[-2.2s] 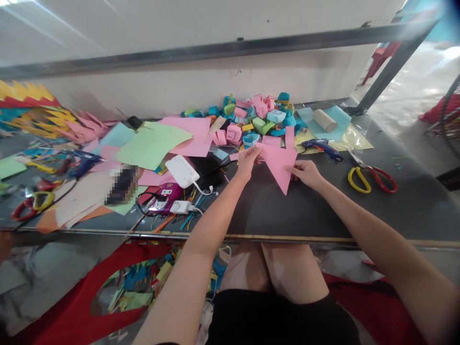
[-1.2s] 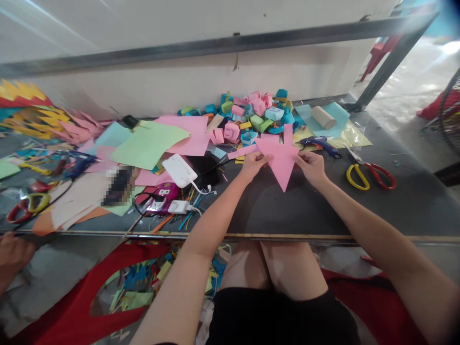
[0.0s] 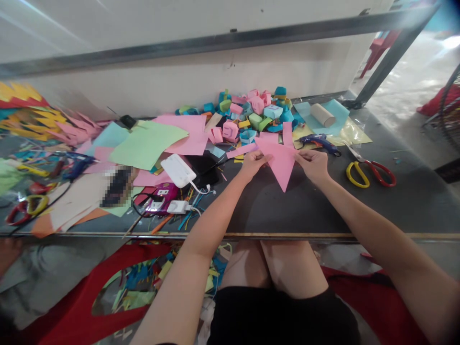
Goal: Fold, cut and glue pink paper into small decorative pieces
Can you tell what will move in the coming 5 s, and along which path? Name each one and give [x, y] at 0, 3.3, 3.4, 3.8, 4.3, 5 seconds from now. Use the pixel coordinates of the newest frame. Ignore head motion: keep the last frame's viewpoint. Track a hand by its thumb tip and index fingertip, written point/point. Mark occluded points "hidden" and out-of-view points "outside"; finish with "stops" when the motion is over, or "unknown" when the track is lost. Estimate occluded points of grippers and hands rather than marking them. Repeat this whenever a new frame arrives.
left hand: [273, 155]/[268, 160] [280, 161]/[272, 163] stops

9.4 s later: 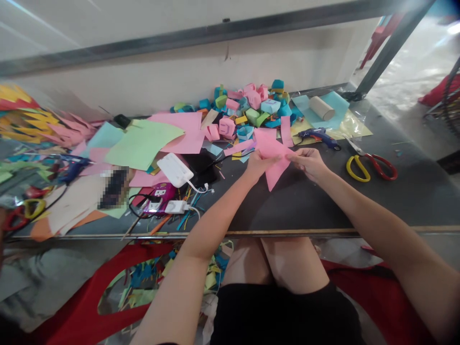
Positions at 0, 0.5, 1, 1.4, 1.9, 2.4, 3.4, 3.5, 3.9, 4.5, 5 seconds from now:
right hand: [286, 156]/[296, 159] [287, 150]/[299, 157] [289, 150]/[298, 156] [288, 153]/[301, 157] [290, 150]/[302, 158] [291, 148]/[295, 152] [290, 150]/[295, 152] [289, 150]/[295, 152] [283, 156]/[288, 158] [277, 167]/[284, 172] [277, 172]/[285, 174]

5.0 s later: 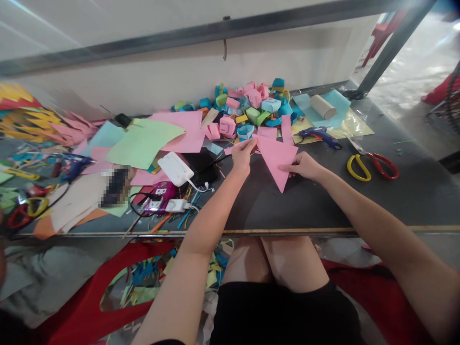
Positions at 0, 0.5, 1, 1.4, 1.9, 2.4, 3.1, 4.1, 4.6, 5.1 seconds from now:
folded pink paper triangle: [278, 159] [281, 156] [289, 140] [295, 134] [283, 166] [276, 154] [282, 137] [278, 150] [277, 151] [278, 155]
left hand: [257, 138]/[255, 139] [248, 132]/[254, 136] [288, 164]/[283, 167] [289, 171]/[282, 175] [279, 146]/[274, 167] [268, 143]/[268, 160] [281, 151]/[278, 160] [253, 134]/[253, 140] [248, 133]/[248, 140] [270, 143]/[266, 146]
right hand: [277, 171]/[285, 173] [278, 164]/[285, 169] [283, 153]/[290, 160] [288, 146]/[295, 156] [285, 156]/[284, 155] [286, 155]/[288, 158] [277, 162]/[281, 168] [275, 174]/[283, 180] [277, 167]/[282, 175] [285, 151]/[289, 159]

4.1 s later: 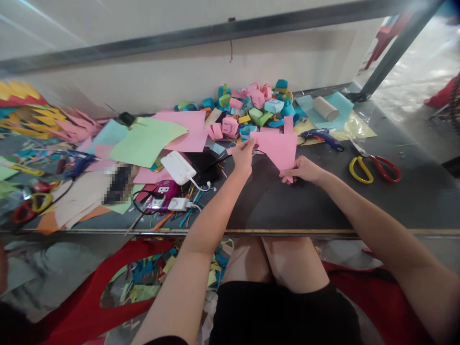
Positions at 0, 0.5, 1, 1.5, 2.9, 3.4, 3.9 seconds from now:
folded pink paper triangle: [281, 150] [280, 152] [281, 156] [274, 160] [271, 161] [271, 161] [269, 158]
scissors with yellow and red handles: [370, 164] [370, 164] [370, 164] [370, 164] [368, 164] [370, 171] [335, 177]
left hand: [256, 135]/[256, 140] [251, 134]/[251, 141] [273, 143]/[268, 147] [268, 142]/[264, 152] [266, 141]/[264, 153] [268, 142]/[265, 153] [262, 136]/[259, 152]
right hand: [277, 175]/[285, 180] [280, 168]/[284, 175] [288, 152]/[291, 160] [283, 160]/[286, 168] [373, 171]/[384, 164] [370, 182]/[386, 179] [328, 173]/[323, 175]

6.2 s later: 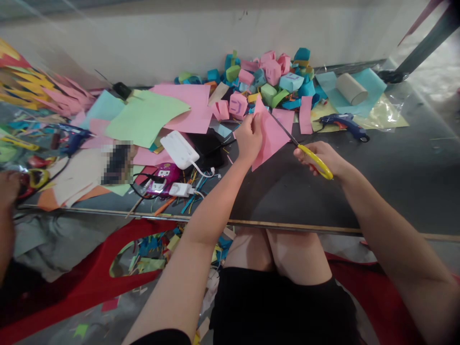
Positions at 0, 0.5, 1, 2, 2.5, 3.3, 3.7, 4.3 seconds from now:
folded pink paper triangle: [271, 137] [270, 137] [271, 136] [278, 140] [280, 140] stops
left hand: [261, 111]/[258, 125] [261, 110]/[258, 126] [260, 109]/[257, 126] [272, 110]/[264, 131] [274, 111]/[265, 133] [279, 111]/[263, 134] [280, 112]/[266, 135] [281, 110]/[270, 134]

